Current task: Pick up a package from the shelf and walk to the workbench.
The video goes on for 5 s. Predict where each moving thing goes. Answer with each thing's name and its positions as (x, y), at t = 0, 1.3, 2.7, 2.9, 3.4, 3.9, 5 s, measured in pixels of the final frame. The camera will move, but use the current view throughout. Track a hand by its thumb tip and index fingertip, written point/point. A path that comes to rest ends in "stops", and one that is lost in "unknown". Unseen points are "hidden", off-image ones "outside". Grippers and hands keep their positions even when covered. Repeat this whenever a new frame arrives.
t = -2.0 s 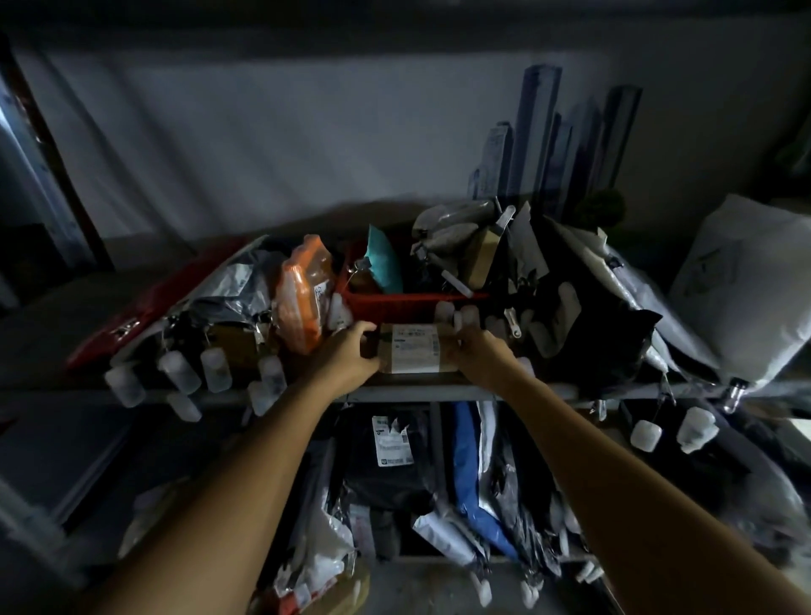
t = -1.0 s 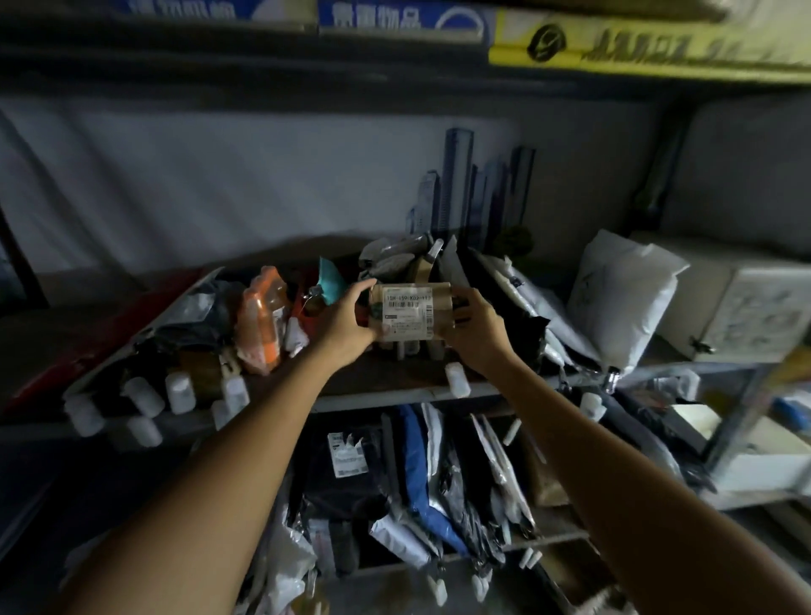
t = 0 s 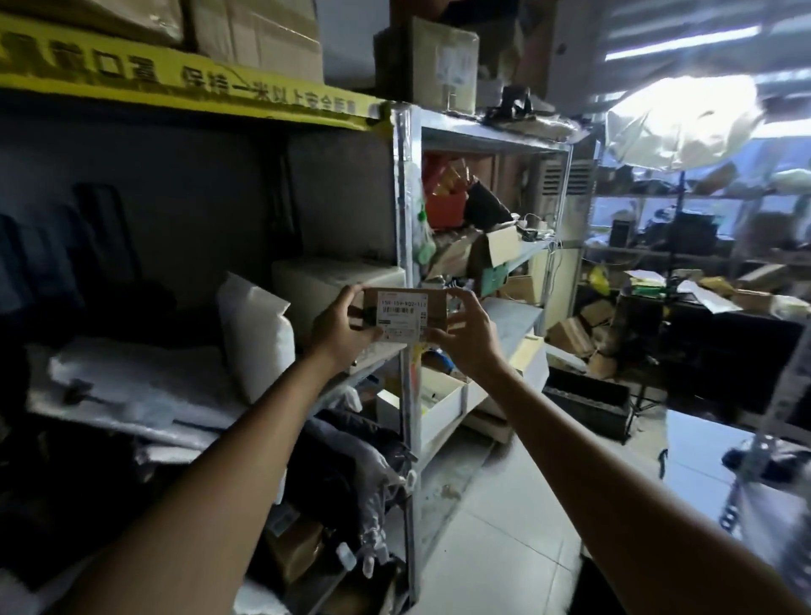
small cardboard box with white label and green mark: (404, 314) (583, 272) (613, 246) (624, 239) (637, 234) (639, 229) (636, 215)
left hand: (382, 333)/(372, 291) (564, 275)/(562, 254) (599, 249)/(600, 232) (612, 242)/(613, 225) (626, 236)/(626, 222) (629, 231)/(629, 219) (627, 218)/(628, 207)
right hand: (424, 333)/(439, 295) (593, 283)/(616, 263) (622, 252)/(637, 237) (634, 245)/(647, 230) (644, 238)/(657, 226) (644, 233)/(656, 222) (641, 219)/(649, 209)

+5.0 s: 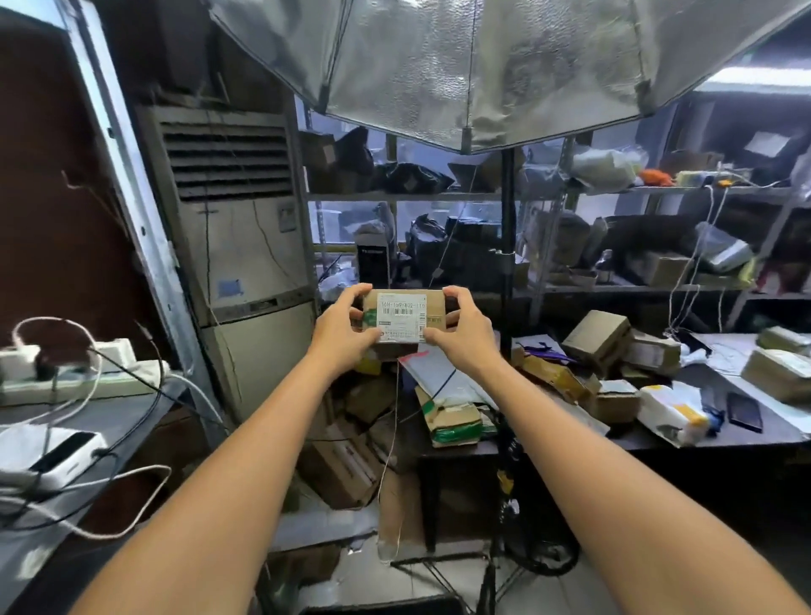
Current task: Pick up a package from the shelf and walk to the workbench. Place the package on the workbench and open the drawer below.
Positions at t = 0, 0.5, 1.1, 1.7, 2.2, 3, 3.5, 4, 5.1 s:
small cardboard box with white label and green mark: (403, 316) (258, 300) outside outside outside outside stops
left hand: (380, 332)/(373, 289) (237, 323)/(220, 281) outside unknown
right hand: (424, 334)/(440, 292) (283, 312)/(291, 273) outside outside outside outside outside outside outside

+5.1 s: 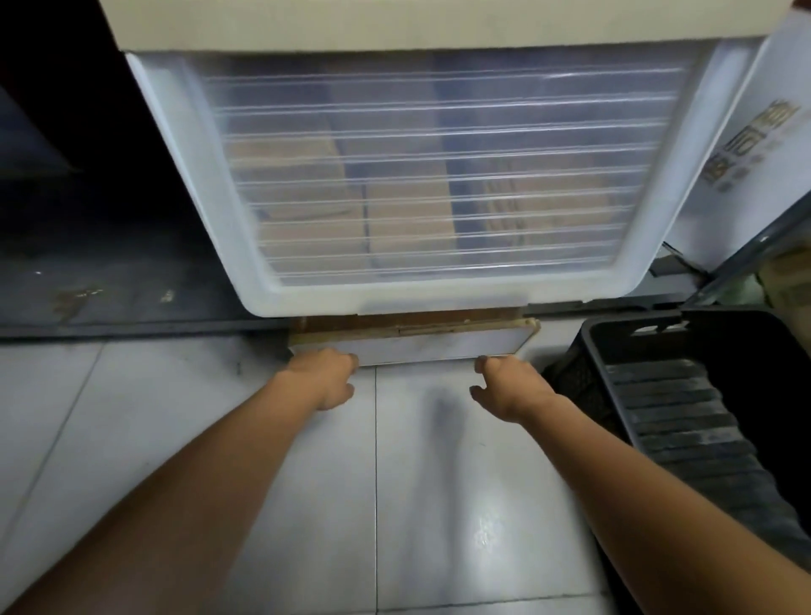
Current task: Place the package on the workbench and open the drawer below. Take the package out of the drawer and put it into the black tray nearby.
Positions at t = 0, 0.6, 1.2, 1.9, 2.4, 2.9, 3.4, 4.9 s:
translucent ribbed plastic drawer door: (437, 178) (437, 178) (446, 201) (532, 195) (523, 108) (496, 52) (476, 40) (478, 60)
flat taped brown parcel with scribbled label: hidden hidden hidden hidden (521, 230) (521, 230) (521, 230) (546, 225)
left hand: (353, 382)/(351, 367) (352, 330)/(355, 329) (272, 341)/(307, 320) (116, 333)/(187, 288) (72, 189)/(179, 135) (147, 90)/(216, 96) (183, 30)/(233, 18) (530, 257)/(517, 193)
right hand: (472, 386)/(482, 370) (494, 334)/(490, 337) (571, 304)/(541, 300) outside/(754, 301) outside/(728, 181) (758, 67)/(699, 63) (704, 36)/(655, 42) (606, 240)/(611, 228)

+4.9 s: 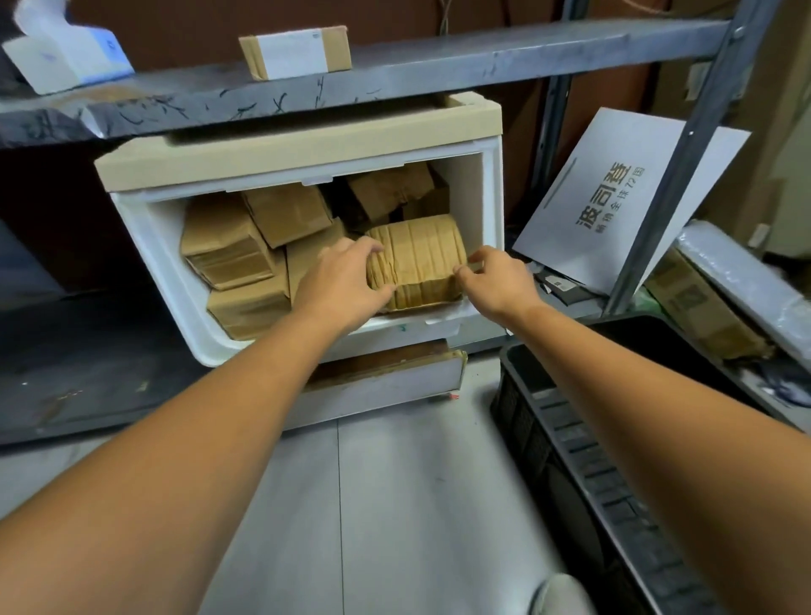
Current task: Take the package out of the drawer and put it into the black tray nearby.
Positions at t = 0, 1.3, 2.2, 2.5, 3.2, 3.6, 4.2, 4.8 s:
flat taped brown parcel with scribbled label: (416, 262) (392, 278) (344, 285) (333, 293) (383, 260) (400, 281) (404, 267) (528, 255)
left hand: (398, 282)/(383, 242) (392, 321)/(371, 223) (266, 261)/(292, 282) (277, 279)/(266, 254) (286, 226)/(298, 248) (348, 249)/(334, 234) (298, 249)/(329, 292) (488, 259)/(458, 231)
right hand: (455, 265)/(466, 259) (436, 261)/(440, 259) (376, 290)/(414, 252) (385, 246)/(410, 203) (401, 314)/(435, 246) (424, 285)/(442, 266) (434, 269)/(474, 198) (576, 243)/(588, 222)

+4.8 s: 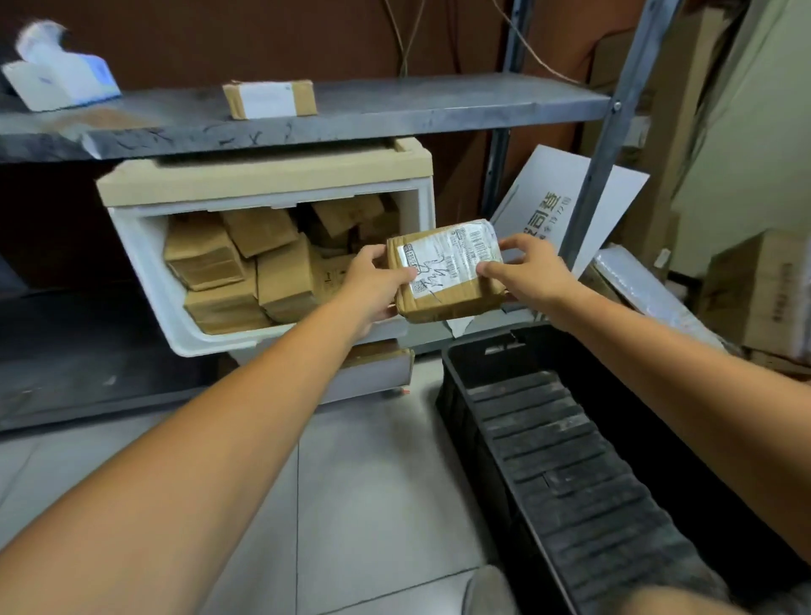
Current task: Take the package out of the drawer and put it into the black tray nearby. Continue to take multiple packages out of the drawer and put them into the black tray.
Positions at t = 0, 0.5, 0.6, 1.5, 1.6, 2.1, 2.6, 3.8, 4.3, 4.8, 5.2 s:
flat taped brown parcel with scribbled label: (447, 270) (521, 345) (528, 357) (510, 400) stops
brown cardboard box with printed label: (261, 230) (261, 230) (261, 230) (261, 230) (261, 230) (261, 230) (261, 230) (261, 230) (261, 230) (276, 213) (281, 219)
left hand: (414, 272)/(396, 250) (501, 339)/(488, 325) (508, 351)/(495, 340) (496, 394)/(485, 391) (495, 394)/(483, 392) (497, 348)/(488, 344) (368, 321)/(359, 310) (240, 300)/(234, 287) (257, 268)/(249, 232) (259, 255)/(255, 204) (257, 259)/(264, 212)
right hand: (477, 263)/(490, 248) (540, 339)/(551, 334) (545, 353)/(555, 347) (528, 390)/(533, 386) (531, 387)/(539, 388) (533, 348)/(543, 345) (456, 313)/(463, 298) (336, 303)/(348, 290) (312, 256)/(323, 242) (303, 221)/(300, 204) (312, 230)/(294, 204)

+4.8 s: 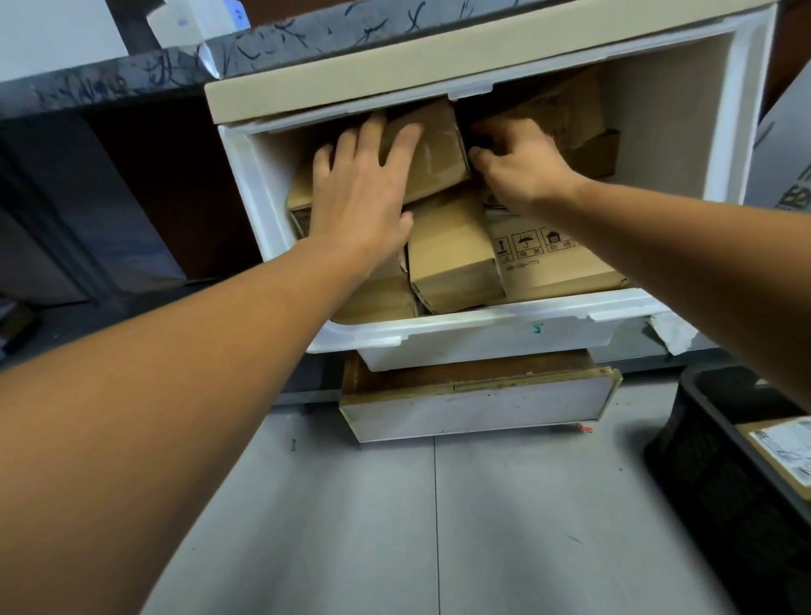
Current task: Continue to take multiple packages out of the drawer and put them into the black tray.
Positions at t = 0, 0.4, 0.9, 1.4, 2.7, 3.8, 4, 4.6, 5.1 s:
brown cardboard box with printed label: (424, 152) (433, 157) (442, 174) (444, 158) (410, 146) (462, 207) (450, 216) (549, 120) (512, 137)
left hand: (405, 205)/(405, 117) (403, 208)/(420, 122) (395, 241)/(435, 150) (411, 228)/(440, 85) (210, 36)/(302, 106) (352, 59)/(350, 140) (355, 40)/(348, 165) (348, 174)/(358, 248) (396, 130)/(428, 180)
right hand: (474, 145)/(466, 125) (489, 157)/(461, 120) (508, 188)/(487, 100) (544, 158)/(499, 51) (594, 269)/outside (709, 15)/outside (586, 306)/(563, 20) (590, 271)/outside outside

